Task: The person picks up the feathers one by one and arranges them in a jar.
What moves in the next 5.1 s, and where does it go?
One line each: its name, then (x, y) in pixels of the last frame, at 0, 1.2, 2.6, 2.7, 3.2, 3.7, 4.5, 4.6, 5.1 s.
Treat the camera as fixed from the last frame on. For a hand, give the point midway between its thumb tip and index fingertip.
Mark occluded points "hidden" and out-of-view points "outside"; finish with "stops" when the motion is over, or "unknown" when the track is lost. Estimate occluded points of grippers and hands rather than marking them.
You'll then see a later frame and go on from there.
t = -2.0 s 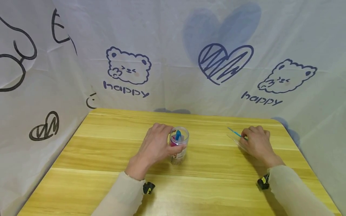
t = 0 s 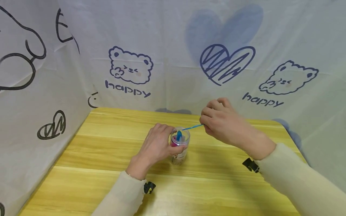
right hand: (203, 122) (190, 126) (242, 135) (244, 136) (241, 141) (237, 142) (236, 145) stops

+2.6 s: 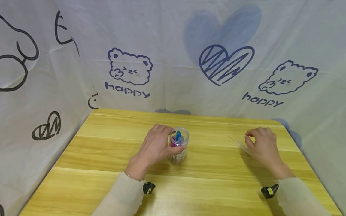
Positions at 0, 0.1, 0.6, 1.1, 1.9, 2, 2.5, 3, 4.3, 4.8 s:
thin white feather: (240, 145) (240, 145) (240, 145) (238, 144) (237, 144) (237, 144) (237, 144) (237, 145) (223, 135) (207, 123)
right hand: (242, 135) (243, 136) (241, 141) (237, 142) (236, 145) (235, 145) (236, 145) (235, 145) (224, 133) (210, 121)

